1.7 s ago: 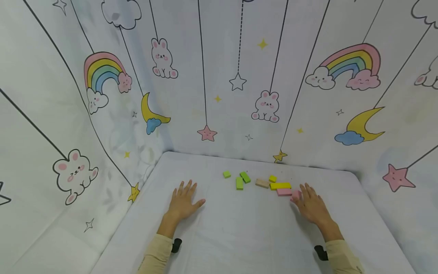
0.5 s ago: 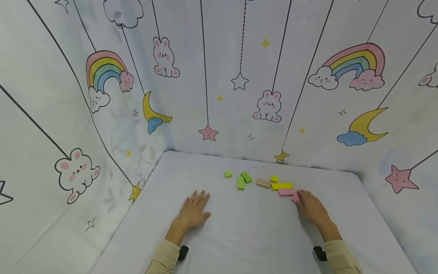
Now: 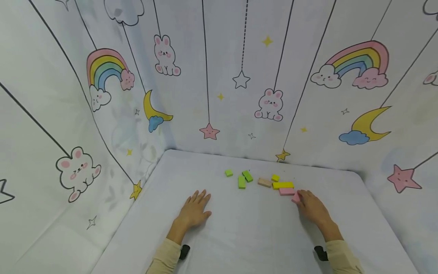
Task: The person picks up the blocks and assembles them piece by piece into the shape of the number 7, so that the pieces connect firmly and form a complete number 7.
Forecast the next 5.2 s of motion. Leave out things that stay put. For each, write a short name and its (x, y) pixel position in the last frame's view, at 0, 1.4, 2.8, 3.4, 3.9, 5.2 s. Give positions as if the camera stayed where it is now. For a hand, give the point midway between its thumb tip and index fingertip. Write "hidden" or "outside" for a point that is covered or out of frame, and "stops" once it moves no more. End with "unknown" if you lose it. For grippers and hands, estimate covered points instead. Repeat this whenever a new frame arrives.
pink rectangular block: (296, 197) (289, 204) (271, 213) (263, 219) (259, 224) (251, 234)
right hand: (300, 199) (293, 207) (274, 215) (265, 223) (261, 228) (253, 239)

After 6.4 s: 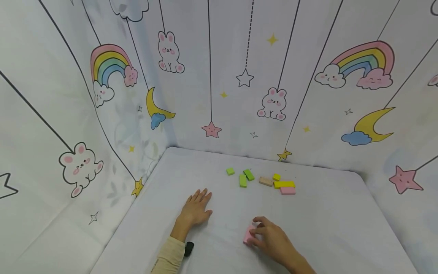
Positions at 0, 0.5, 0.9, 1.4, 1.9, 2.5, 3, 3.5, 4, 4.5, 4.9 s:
right hand: (250, 240) (255, 224) (258, 214) (262, 205) (263, 199) (264, 193) (263, 190) (262, 190) (264, 189) stops

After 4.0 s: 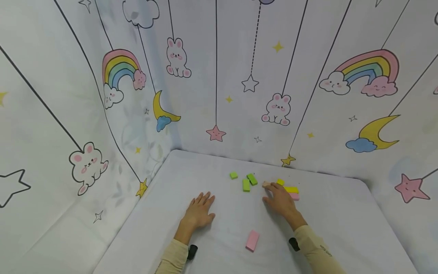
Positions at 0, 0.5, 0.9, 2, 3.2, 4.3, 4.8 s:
natural wood block: (268, 186) (268, 185) (270, 187) (271, 192) (270, 198) (268, 203) (267, 206)
left hand: (215, 206) (215, 206) (215, 206) (215, 206) (221, 205) (231, 212) (237, 218)
right hand: (267, 194) (268, 193) (269, 193) (270, 193) (271, 196) (268, 202) (267, 204)

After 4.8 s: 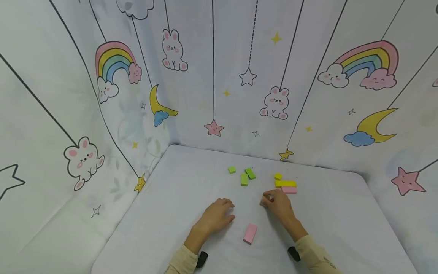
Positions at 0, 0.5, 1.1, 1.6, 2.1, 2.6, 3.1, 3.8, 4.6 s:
natural wood block: (264, 200) (263, 204) (261, 207) (260, 210) (258, 214) (257, 216) (256, 218) (256, 219) (254, 221)
left hand: (235, 213) (242, 218) (247, 224) (249, 228) stops
right hand: (265, 198) (264, 202) (262, 206) (261, 209) (259, 213) (257, 216) (256, 218) stops

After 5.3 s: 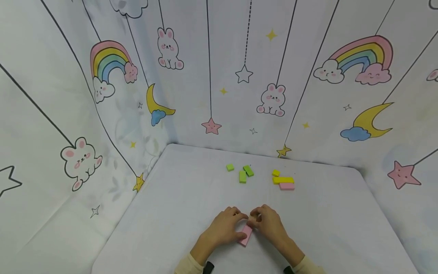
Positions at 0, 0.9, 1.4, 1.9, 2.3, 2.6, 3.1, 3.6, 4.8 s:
right hand: (250, 221) (249, 223) (254, 217) (282, 192) (293, 188) (292, 186) (291, 188) (291, 188) (286, 190)

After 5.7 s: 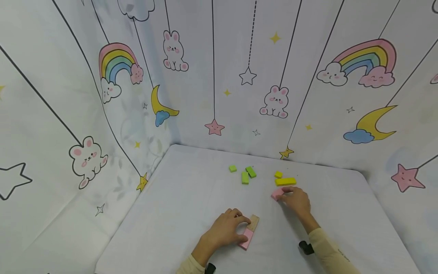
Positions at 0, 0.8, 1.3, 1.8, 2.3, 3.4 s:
pink rectangular block: (278, 193) (271, 198) (266, 201) (263, 204) (261, 206) (259, 209)
right hand: (283, 195) (275, 199) (271, 202) (267, 205) (265, 208) (262, 211)

